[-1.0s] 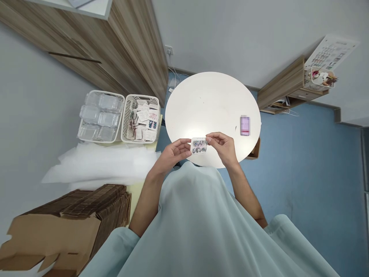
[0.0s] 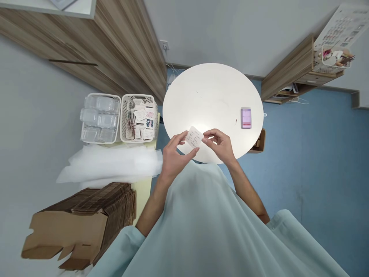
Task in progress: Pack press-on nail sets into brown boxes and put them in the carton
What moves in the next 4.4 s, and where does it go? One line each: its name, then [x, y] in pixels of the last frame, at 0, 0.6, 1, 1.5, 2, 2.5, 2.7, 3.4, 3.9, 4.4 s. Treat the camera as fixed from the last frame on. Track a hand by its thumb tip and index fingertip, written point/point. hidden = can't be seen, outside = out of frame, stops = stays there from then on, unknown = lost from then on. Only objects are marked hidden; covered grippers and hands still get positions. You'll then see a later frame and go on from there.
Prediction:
press-on nail set on white card: [194, 138] [207, 136] [206, 140] [186, 144] [175, 142] [169, 142] [166, 142] [153, 143] hidden hidden
clear plastic hinged case: [106, 121] [106, 121] [106, 121] [106, 121] [106, 121] [106, 121] [107, 122] [112, 125] [172, 135] [198, 140]
left hand: [198, 147]/[188, 131] [201, 137]/[205, 132] [200, 142]/[196, 136] [182, 146]/[180, 139] [153, 145]/[154, 138] [95, 132]/[86, 126] [105, 126]/[91, 119] [118, 128]/[97, 120] [170, 144]/[160, 125] [203, 147]/[198, 129]
right hand: [202, 139]/[203, 135] [207, 145]/[208, 125] [205, 148]/[202, 131] [186, 148]/[179, 133] [174, 146]/[173, 129] [140, 146]/[138, 126] [134, 145]/[133, 126] [141, 146]/[144, 127] [166, 144]/[170, 123] [198, 147]/[196, 130]

